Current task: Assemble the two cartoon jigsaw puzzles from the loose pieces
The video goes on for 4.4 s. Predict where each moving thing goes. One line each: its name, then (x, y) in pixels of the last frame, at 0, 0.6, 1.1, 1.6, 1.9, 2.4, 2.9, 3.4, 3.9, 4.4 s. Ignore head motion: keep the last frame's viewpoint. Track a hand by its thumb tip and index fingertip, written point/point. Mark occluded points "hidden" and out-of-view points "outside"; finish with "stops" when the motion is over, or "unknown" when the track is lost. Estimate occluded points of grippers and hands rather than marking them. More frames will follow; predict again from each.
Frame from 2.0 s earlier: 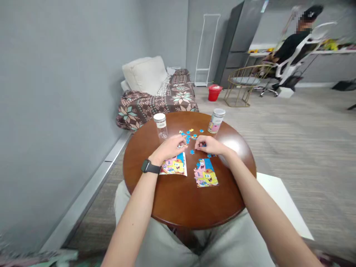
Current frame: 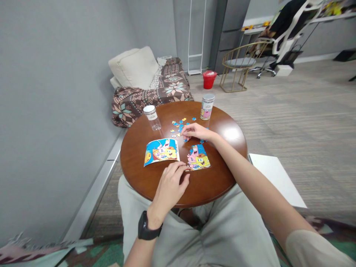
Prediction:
left hand: (187, 175)/(190, 171) (186, 171)/(188, 168) (188, 172)/(189, 170) (188, 172)/(190, 170) (189, 173)/(191, 172) (188, 172)/(190, 170) (193, 177)/(196, 166) (193, 177)/(198, 167) (185, 122)/(179, 134) (172, 130)/(172, 134)
right hand: (182, 136)/(182, 136) (183, 137)/(181, 137) (183, 138)/(181, 138) (183, 139)/(181, 138) (183, 139)/(181, 139) (183, 139)/(181, 139) (182, 137)/(181, 138) (183, 123)/(185, 132) (203, 116)/(200, 127) (204, 124)/(200, 125)

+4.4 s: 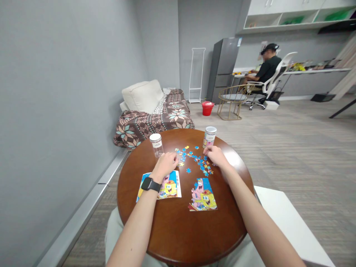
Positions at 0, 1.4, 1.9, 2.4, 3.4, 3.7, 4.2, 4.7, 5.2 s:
pink and blue puzzle piece: hidden (193, 161) (192, 163) (193, 162) (193, 162) (193, 164) (192, 165) (192, 173) (191, 184)
right hand: (207, 154)/(204, 154) (196, 162)/(193, 161) (193, 164)/(191, 163) (192, 163)/(192, 163) (193, 161)/(192, 161) (193, 162)/(192, 162) (192, 164)/(192, 162) (192, 174)/(191, 171) (191, 183)/(189, 185)

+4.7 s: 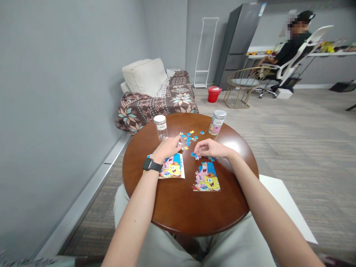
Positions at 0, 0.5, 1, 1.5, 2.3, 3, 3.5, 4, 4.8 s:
pink and blue puzzle piece: (196, 156) (195, 167) (196, 168) stops
left hand: (181, 145)/(182, 143) (182, 145)/(181, 145) (181, 145)/(181, 145) (181, 145)/(181, 144) (182, 145)/(182, 144) (187, 149)/(184, 152) (199, 170)/(195, 165) (190, 153)/(191, 152) (190, 155)/(193, 156)
right hand: (197, 157)/(195, 155) (195, 166)/(193, 168) (197, 167)/(194, 168) (198, 167)/(194, 169) (197, 168)/(195, 170) (196, 161)/(196, 162) (204, 135)/(206, 143) (208, 134)/(208, 142) (220, 125)/(216, 136)

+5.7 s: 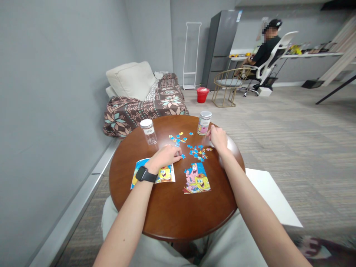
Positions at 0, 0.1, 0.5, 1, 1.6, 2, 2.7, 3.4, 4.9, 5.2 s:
left hand: (181, 157)/(180, 158) (180, 157)/(180, 158) (172, 148)/(172, 150) (168, 148)/(169, 150) (169, 151)/(168, 152) stops
right hand: (211, 124)/(205, 136) (212, 124)/(206, 136) (211, 126)/(206, 137) (210, 127)/(206, 138) (209, 128)/(206, 139) (209, 128)/(205, 139) (207, 128)/(204, 139) (206, 130)/(203, 140) (179, 137)/(176, 137) (181, 140)/(179, 139)

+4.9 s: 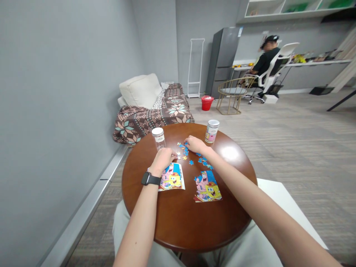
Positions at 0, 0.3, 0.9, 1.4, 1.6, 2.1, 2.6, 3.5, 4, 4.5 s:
blue puzzle piece: hidden (189, 145) (192, 150) (188, 150) (186, 153) (189, 152) (188, 159) (192, 163) stops
left hand: (177, 157)/(178, 158) (176, 157)/(178, 158) (176, 157)/(177, 159) (182, 153)/(182, 154) (187, 152)/(186, 155) (191, 157)/(187, 153) (188, 161)/(187, 161) (190, 163)/(192, 165) (176, 152)/(177, 150) (175, 156)/(176, 156)
right hand: (187, 145)/(185, 144) (189, 147)/(188, 146) (194, 148)/(191, 148) (190, 152)/(187, 152) (188, 156)/(187, 151) (190, 153)/(189, 149) (203, 144)/(202, 145) (209, 155)/(209, 154) (207, 153)/(208, 153) (205, 149)/(202, 148)

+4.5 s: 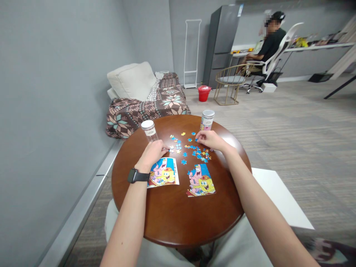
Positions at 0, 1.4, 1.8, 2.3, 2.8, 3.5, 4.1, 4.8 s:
blue puzzle piece: hidden (179, 142) (179, 142) (178, 144) (182, 146) (181, 148) stops
left hand: (167, 150)/(169, 150) (170, 144)/(171, 144) (174, 146)/(177, 143) (176, 148)/(179, 143) (178, 149)/(181, 149) (178, 152)/(181, 153) stops
right hand: (199, 141)/(196, 140) (200, 140)/(197, 141) (199, 140)/(197, 142) (200, 139)/(196, 141) (191, 141)/(186, 141) (185, 147)/(183, 147) stops

